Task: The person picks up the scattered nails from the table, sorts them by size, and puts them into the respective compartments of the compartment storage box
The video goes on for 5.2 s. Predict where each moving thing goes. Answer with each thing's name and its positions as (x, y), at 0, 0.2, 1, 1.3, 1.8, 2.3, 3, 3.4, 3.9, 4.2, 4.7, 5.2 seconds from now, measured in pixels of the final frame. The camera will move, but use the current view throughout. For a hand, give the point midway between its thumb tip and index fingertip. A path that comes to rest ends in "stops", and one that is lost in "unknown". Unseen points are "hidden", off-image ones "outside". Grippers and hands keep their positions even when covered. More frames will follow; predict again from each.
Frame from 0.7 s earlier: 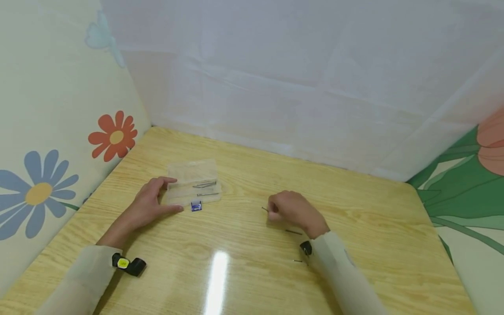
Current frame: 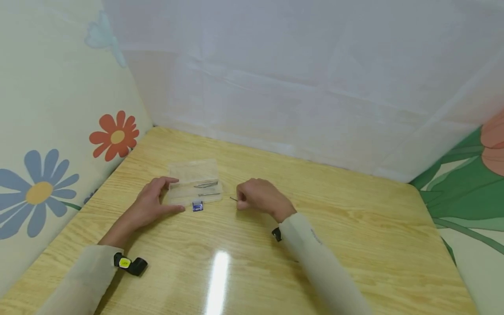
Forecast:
medium metal nail: (234, 199) (226, 195) (211, 189) (207, 195) (211, 198) stops
medium metal nail: (293, 232) (293, 232) (293, 232) (293, 232) (293, 232) (293, 232) (293, 232) (293, 232) (292, 232) (291, 232) (283, 226) (261, 215)
right hand: (235, 203) (228, 201) (213, 192) (209, 192) (226, 196) (249, 208) (280, 227) (286, 234) (289, 234) (290, 234) (283, 229) (261, 218)

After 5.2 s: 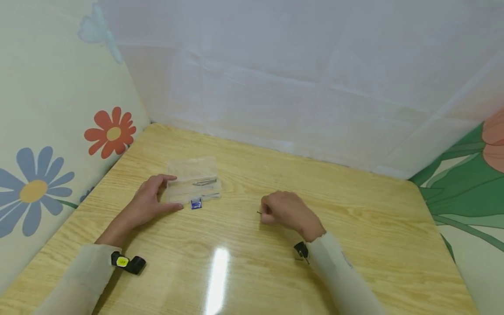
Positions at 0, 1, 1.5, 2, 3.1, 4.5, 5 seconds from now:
medium metal nail: (260, 213) (217, 192) (208, 186) (208, 191) stops
right hand: (259, 216) (220, 195) (208, 189) (207, 188) (253, 215) (300, 257) (305, 255)

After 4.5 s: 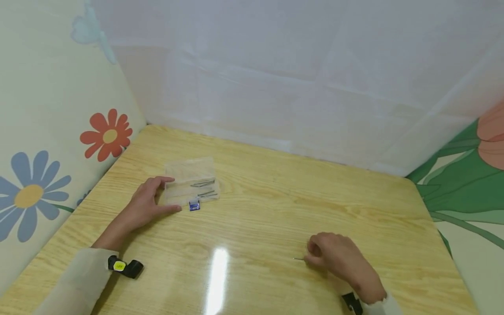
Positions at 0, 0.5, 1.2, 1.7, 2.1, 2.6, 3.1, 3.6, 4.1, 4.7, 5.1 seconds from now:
small metal nail: hidden (307, 252) (302, 247) (287, 241) (271, 232) (244, 218) (215, 204) (197, 196) (191, 197) (184, 199) (184, 199)
right hand: (300, 256) (304, 255) (303, 253) (288, 246) (273, 236) (248, 220) (218, 207) (194, 197) (180, 193) (197, 193) (217, 209)

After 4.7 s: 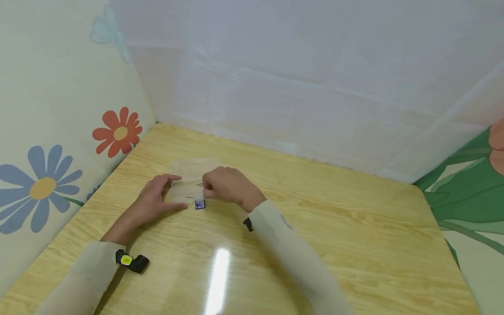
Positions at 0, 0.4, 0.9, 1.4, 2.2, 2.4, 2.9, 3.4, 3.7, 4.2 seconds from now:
right hand: (203, 191) (222, 208) (246, 220) (283, 231) (309, 261) (311, 263) (312, 262) (312, 263) (312, 263) (308, 257)

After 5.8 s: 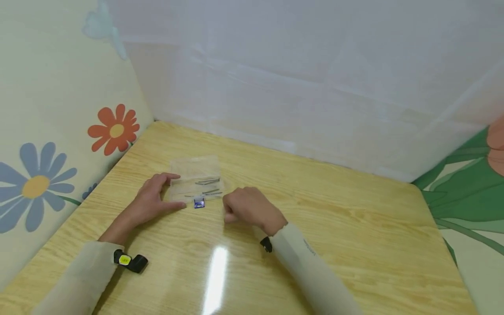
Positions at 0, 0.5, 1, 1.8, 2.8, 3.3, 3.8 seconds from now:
small metal nail: (222, 214) (203, 199) (193, 194) (186, 195) stops
right hand: (229, 214) (203, 199) (194, 194) (198, 194) (267, 223) (291, 255) (297, 262)

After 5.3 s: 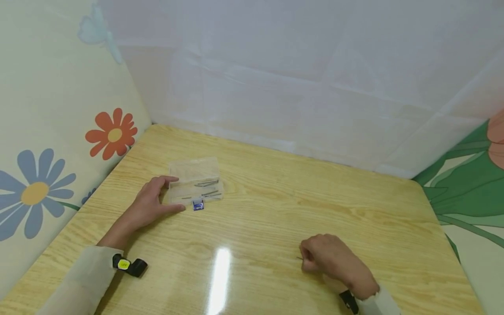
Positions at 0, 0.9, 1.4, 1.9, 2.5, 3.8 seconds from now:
small metal nail: (300, 258) (286, 245) (259, 233) (234, 218) (213, 206) (189, 195)
right hand: (300, 262) (289, 250) (262, 236) (235, 221) (218, 207) (187, 194)

